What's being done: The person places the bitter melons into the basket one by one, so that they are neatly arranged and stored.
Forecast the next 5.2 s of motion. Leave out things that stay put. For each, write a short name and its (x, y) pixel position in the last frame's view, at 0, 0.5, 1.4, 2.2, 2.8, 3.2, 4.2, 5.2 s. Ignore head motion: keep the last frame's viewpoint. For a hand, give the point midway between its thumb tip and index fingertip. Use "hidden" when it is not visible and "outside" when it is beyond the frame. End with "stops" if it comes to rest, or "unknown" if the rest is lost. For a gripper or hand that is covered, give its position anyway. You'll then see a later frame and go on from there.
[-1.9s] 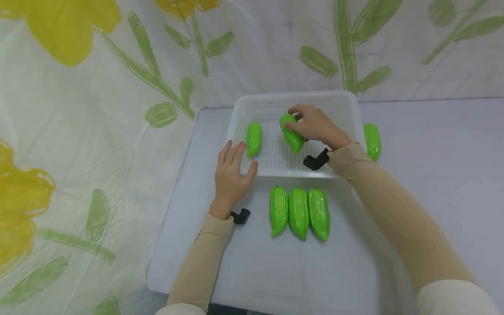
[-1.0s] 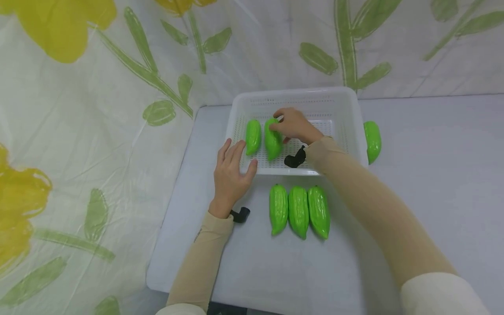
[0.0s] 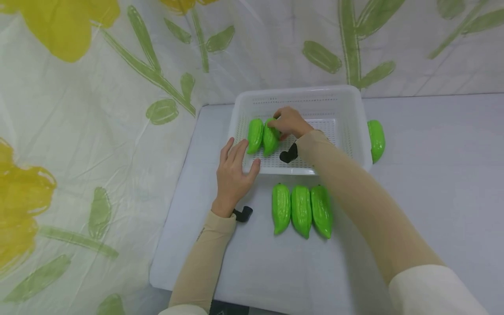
right hand: (269, 121) (268, 120) (270, 114) (300, 106) (337, 107) (365, 105) (383, 107) (370, 123)

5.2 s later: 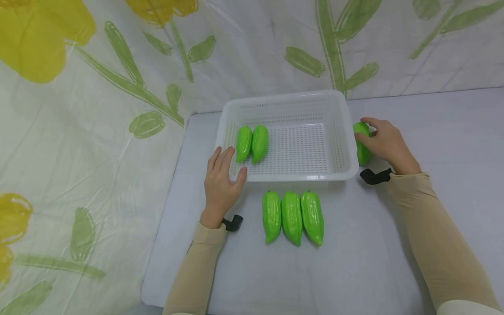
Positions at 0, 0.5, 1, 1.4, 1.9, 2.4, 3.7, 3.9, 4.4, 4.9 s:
green bitter melon: (362, 144) (363, 144) (364, 142) (366, 139) (373, 133) (381, 126) (364, 129) (358, 131) (343, 135) (321, 140)
right hand: (356, 125) (356, 127) (358, 124) (360, 121) (367, 114) (378, 106) (359, 107) (354, 109) (338, 115) (317, 118)

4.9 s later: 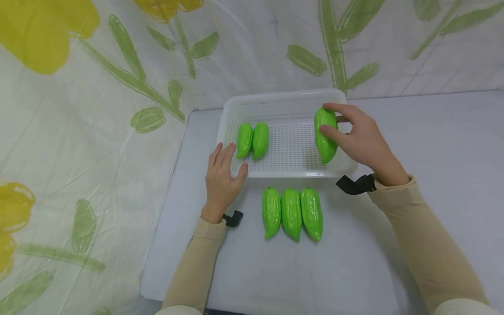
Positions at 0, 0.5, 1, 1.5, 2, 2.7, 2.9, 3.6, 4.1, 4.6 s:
green bitter melon: (326, 135) (315, 125) (302, 122) (290, 125) (282, 133) (277, 139) stops
right hand: (319, 116) (307, 107) (292, 104) (279, 110) (272, 119) (268, 126) (267, 127) (267, 125) (269, 120) (280, 99)

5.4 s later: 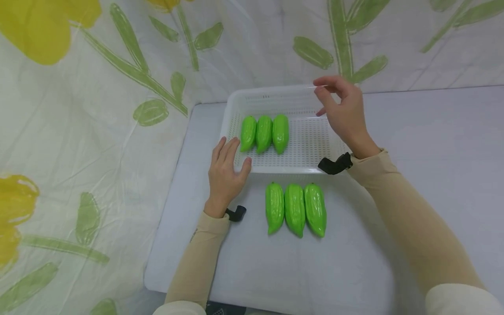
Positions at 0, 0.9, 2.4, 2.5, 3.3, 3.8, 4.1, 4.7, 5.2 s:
right hand: (312, 86) (319, 118) (314, 189) (314, 190) (305, 198) (302, 199) (302, 200) stops

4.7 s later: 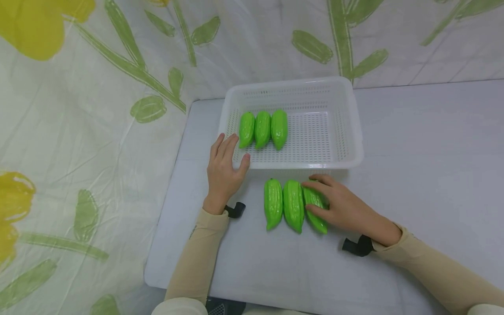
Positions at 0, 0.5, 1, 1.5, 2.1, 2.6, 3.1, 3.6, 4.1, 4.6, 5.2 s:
green bitter melon: (315, 207) (315, 212) (318, 210) (324, 191) (324, 168) (322, 148) (319, 132) (311, 124) (307, 120) (301, 122) (296, 125)
right hand: (302, 196) (301, 200) (305, 197) (312, 179) (314, 154) (312, 133) (308, 118) (300, 108) (295, 106) (289, 111) (284, 117)

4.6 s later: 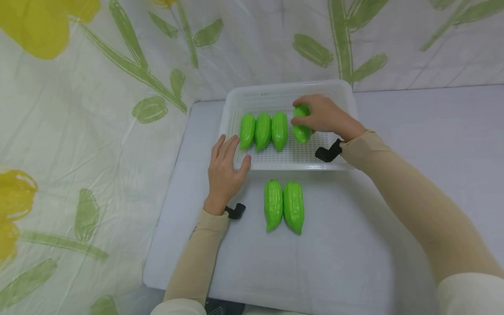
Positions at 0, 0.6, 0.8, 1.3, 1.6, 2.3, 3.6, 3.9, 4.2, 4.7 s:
green bitter melon: (302, 123) (297, 127) (297, 128) (295, 130) stops
right hand: (290, 113) (285, 119) (284, 121) (283, 123) (283, 123) (284, 123) (291, 101) (298, 97) (307, 99) (313, 118)

